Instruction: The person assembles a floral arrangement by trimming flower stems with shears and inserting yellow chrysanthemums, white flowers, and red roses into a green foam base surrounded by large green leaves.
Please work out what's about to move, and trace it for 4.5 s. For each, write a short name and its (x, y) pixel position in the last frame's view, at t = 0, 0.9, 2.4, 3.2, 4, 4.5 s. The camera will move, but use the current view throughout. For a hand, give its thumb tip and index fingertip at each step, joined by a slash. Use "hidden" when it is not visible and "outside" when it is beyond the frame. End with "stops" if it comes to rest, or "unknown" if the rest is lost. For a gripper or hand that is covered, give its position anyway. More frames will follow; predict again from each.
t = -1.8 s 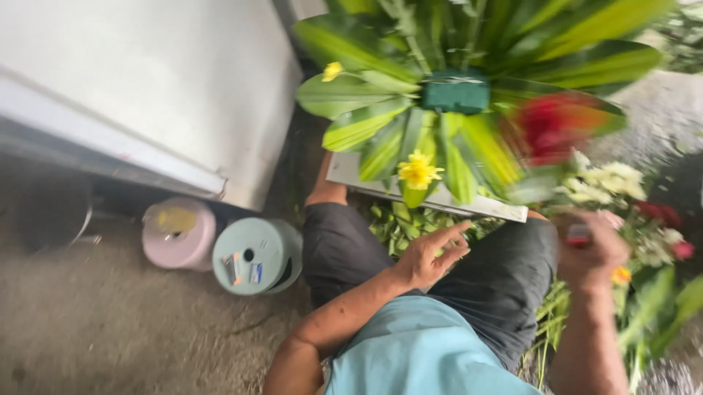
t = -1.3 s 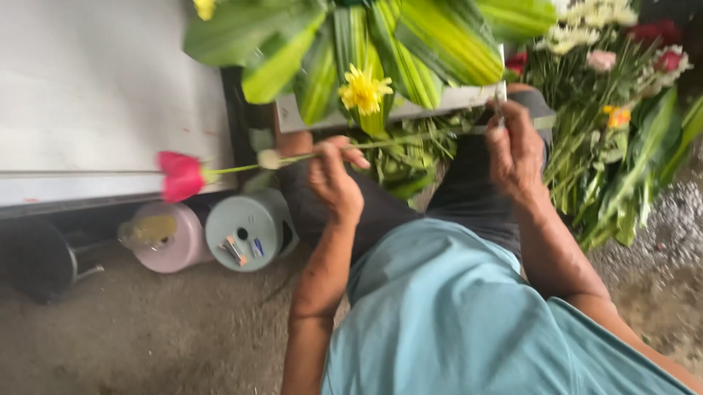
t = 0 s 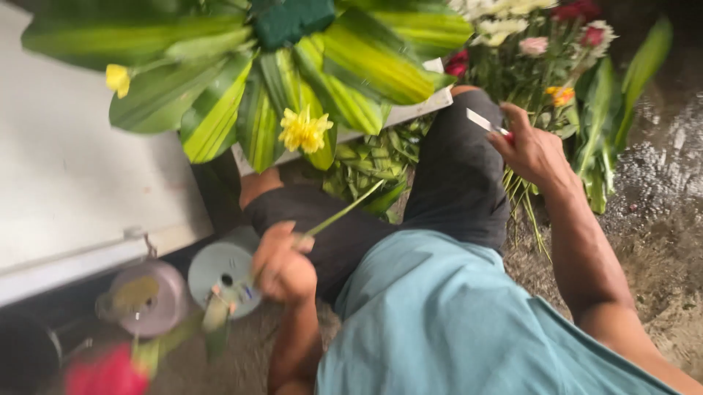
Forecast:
long-stemmed red rose: (108, 375) (326, 125) (304, 153) (285, 138) (285, 140) (292, 141)
red-handled knife: (490, 126) hidden (351, 156) (351, 156) (351, 156) hidden
left hand: (269, 261)/(300, 244) (344, 187)/(317, 149) (318, 175)/(326, 177) (312, 160)/(312, 157) (308, 164)/(308, 163) (306, 168)/(310, 166)
right hand: (492, 138)/(502, 108) (365, 180)/(370, 179) (357, 195)/(328, 186) (296, 183)/(292, 176) (332, 155)/(308, 140) (326, 170)/(332, 176)

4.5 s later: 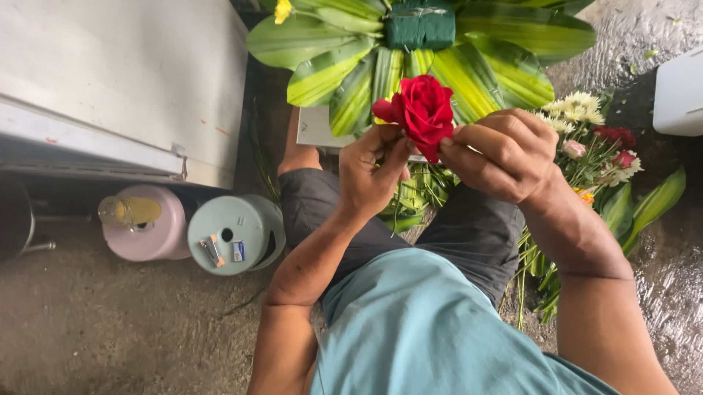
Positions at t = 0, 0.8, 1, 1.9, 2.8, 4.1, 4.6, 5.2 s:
long-stemmed red rose: (421, 112) (427, 112) (420, 111) (413, 115) (416, 126) (422, 135) (420, 138) (423, 150)
left hand: (412, 142)/(413, 143) (419, 143)/(418, 141) (421, 139)/(413, 134) (413, 144)/(407, 148) (406, 142)/(409, 125) (414, 152)/(416, 168) (420, 151)/(416, 175) (420, 172)/(415, 191)
right hand: (445, 142)/(448, 148) (451, 154)/(430, 143) (436, 152)/(444, 127) (429, 153)/(439, 122) (452, 141)/(446, 138) (444, 155)/(437, 160) (452, 144)/(446, 151) (465, 158)/(445, 161)

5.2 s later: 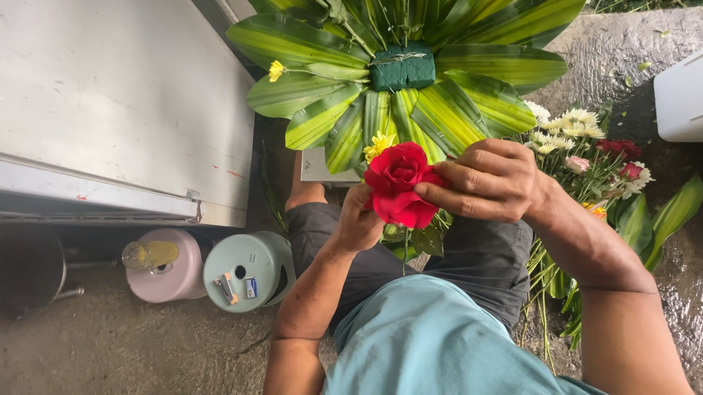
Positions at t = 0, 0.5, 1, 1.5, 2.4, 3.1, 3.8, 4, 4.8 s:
long-stemmed red rose: (402, 182) (406, 169) (359, 125) (325, 126) (258, 127) (164, 195) (179, 256) (184, 261) outside
red-handled knife: hidden hidden (496, 163) (496, 163) hidden hidden (466, 179) (459, 178) (488, 200)
left hand: (405, 201)/(403, 219) (398, 177)/(401, 167) (379, 146)/(384, 169) (396, 103)/(398, 94) (416, 155)/(422, 145) (334, 174)/(342, 167) (366, 199)/(374, 186) (375, 202)/(383, 189) outside
right hand: (436, 188)/(419, 192) (439, 172)/(437, 148) (420, 202)/(411, 186) (483, 28)/(479, 43) (417, 165)/(424, 172) (441, 159)/(440, 148) (454, 192)/(470, 153) (450, 193)/(468, 159) (481, 208)/(486, 192)

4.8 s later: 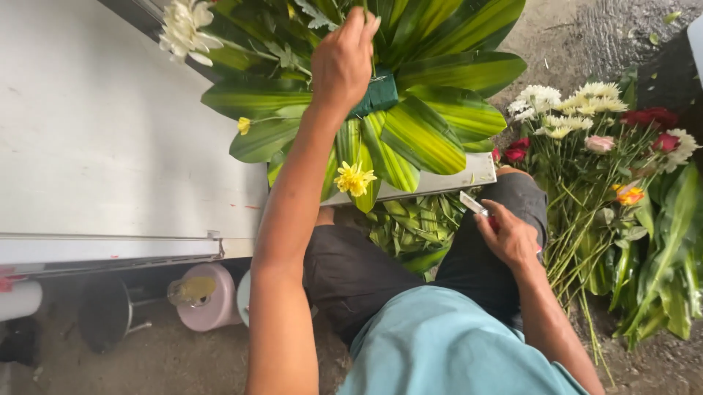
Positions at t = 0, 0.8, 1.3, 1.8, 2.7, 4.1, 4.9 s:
long-stemmed red rose: (366, 9) outside outside outside outside hidden hidden
red-handled knife: (481, 212) (492, 206) (488, 203) (487, 206) (497, 197) hidden (570, 199)
left hand: (372, 24)/(370, 32) (382, 35)/(375, 44) (387, 38)/(379, 45) (381, 49)/(370, 49) (329, 230)/(310, 227) (324, 248)/(303, 249) (355, 244)/(350, 234)
right hand: (479, 219)/(484, 201) (487, 211)/(492, 203) (486, 210)/(489, 203) (484, 209)/(488, 203) (495, 207)/(498, 198) (526, 201)/(532, 202) (568, 195)/(567, 203)

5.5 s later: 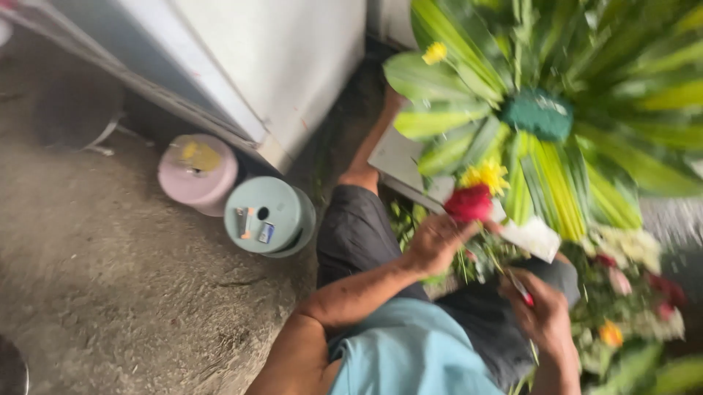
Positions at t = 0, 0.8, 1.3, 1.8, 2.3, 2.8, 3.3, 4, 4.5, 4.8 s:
long-stemmed red rose: (469, 204) (461, 179) (461, 165) (409, 160) (478, 156) (536, 185) (545, 185) (535, 169) (534, 166) (532, 160)
red-handled knife: (521, 290) (555, 216) (588, 258) (519, 238) (592, 242) stops
left hand: (476, 227)/(492, 225) (469, 208)/(474, 212) (465, 195)/(475, 203) (420, 178)/(422, 173) (472, 177)/(481, 186) (522, 205)/(511, 227) (527, 204)/(524, 226) (512, 192)/(507, 200) (512, 187)/(501, 191) (509, 183)/(501, 191)
right hand: (505, 288)/(504, 275) (471, 211)/(492, 175) (490, 213)/(502, 207) (506, 245)/(515, 236) (455, 266)/(458, 255) (527, 220)/(561, 209) (545, 214)/(534, 217) (532, 204)/(565, 195) (539, 201)/(554, 201) (530, 202)/(548, 197)

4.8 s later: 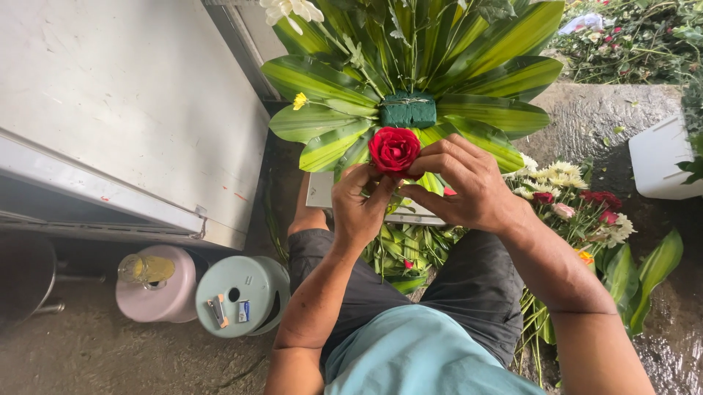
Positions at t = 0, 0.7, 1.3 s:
right hand: (400, 182)/(407, 173) (410, 189)/(415, 171) (418, 198)/(419, 181)

